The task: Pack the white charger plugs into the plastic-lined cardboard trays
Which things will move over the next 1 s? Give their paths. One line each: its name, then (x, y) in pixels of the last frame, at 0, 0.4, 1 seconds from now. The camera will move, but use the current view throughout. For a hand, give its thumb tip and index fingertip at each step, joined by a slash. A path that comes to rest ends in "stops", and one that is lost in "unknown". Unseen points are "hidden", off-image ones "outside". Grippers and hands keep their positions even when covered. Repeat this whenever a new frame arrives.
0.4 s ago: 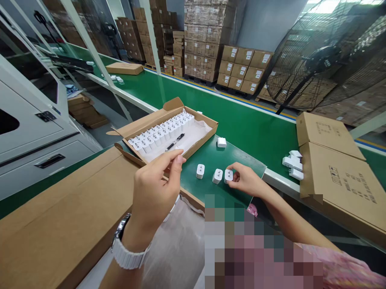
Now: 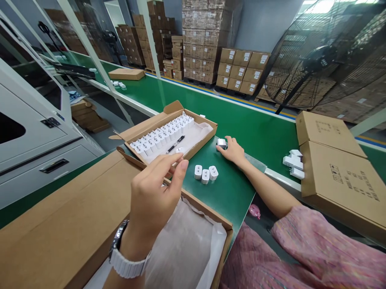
white charger plug: (221, 143) (219, 165) hidden
left hand: (184, 166)/(186, 157) (159, 163)/(159, 153) (154, 166)/(151, 152)
right hand: (218, 146)/(223, 140) (223, 172)/(218, 161) (200, 181)/(203, 164)

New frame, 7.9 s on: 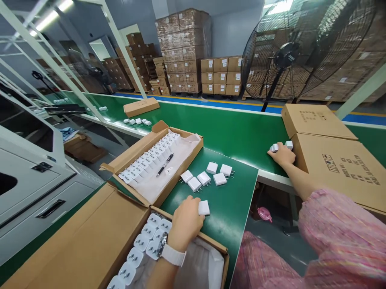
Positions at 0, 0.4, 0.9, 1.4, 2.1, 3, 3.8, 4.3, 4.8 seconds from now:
white charger plug: (204, 208) (195, 201) (201, 204) (209, 205) (209, 205) (209, 205) (211, 202) (194, 192) (163, 226)
bunch of white chargers: (277, 147) (212, 162) (216, 193) (220, 198) (233, 183) (233, 179) (220, 199) (200, 215) (168, 254)
white charger plug: (194, 184) (194, 184) (194, 184) (194, 184) (197, 181) (198, 203) (192, 190) (188, 180) (156, 212)
left hand: (201, 215)/(201, 207) (196, 206)/(195, 201) (206, 212)/(199, 205) (214, 209)/(211, 201) (191, 200)/(203, 184) (200, 204)/(200, 201) (215, 208)/(209, 197) (185, 182)/(198, 185) (155, 221)/(164, 215)
right hand: (269, 149)/(276, 145) (212, 165)/(209, 156) (215, 200)/(208, 191) (216, 206)/(212, 192) (225, 187)/(222, 178) (234, 186)/(227, 178) (222, 208)/(213, 193) outside outside

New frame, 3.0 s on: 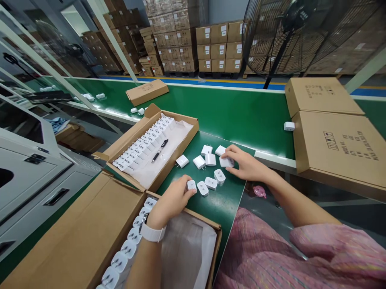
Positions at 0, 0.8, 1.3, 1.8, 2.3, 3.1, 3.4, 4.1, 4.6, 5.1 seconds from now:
white charger plug: (203, 188) (205, 185) (184, 177) (151, 212) (138, 255) outside hidden hidden hidden hidden
bunch of white chargers: (227, 161) (213, 181) (192, 199) (158, 237) (152, 236) (152, 250) hidden hidden hidden hidden
white charger plug: (192, 186) (185, 174) (179, 166) (145, 199) (125, 263) outside outside hidden hidden hidden
white charger plug: (182, 161) (182, 161) (182, 161) (182, 161) (182, 161) (182, 161) (182, 161) (182, 161) (192, 171) (202, 182)
white charger plug: (210, 160) (210, 160) (210, 160) (210, 160) (210, 160) (210, 160) (210, 160) (210, 160) (215, 162) (229, 164)
left hand: (193, 187)/(193, 184) (208, 191)/(203, 180) (173, 168)/(189, 170) (139, 210)/(153, 201) (149, 257)/(136, 252) outside outside (165, 250)/(147, 235) (184, 164)/(188, 158) (203, 188)/(203, 177)
right hand: (227, 168)/(221, 161) (215, 190)/(206, 177) (212, 282)/(199, 264) outside/(202, 277) outside/(205, 283) outside/(208, 288) outside outside (226, 164)/(209, 163) (230, 171)/(217, 164)

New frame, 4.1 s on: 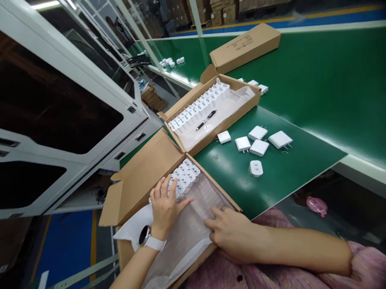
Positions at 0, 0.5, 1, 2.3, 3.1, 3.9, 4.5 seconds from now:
white charger plug: (224, 137) (229, 149) (234, 161) (241, 155) (137, 215) (134, 221) hidden
white charger plug: (256, 169) (256, 169) (256, 169) (247, 162) hidden hidden hidden
white charger plug: (259, 148) (258, 146) (275, 155) (254, 154) hidden hidden hidden
white charger plug: (280, 140) (280, 140) (280, 140) (267, 161) (267, 168) stops
left hand: (189, 195)/(179, 179) (222, 137)/(229, 132) (234, 166)/(238, 156) (253, 158)/(247, 151) (141, 219)/(135, 208) (145, 217)/(133, 204) (219, 190)/(220, 170)
right hand: (215, 252)/(218, 242) (274, 152)/(251, 144) (277, 162)/(261, 149) (270, 168)/(269, 147) outside/(202, 257) outside/(203, 259) (214, 275)/(203, 254)

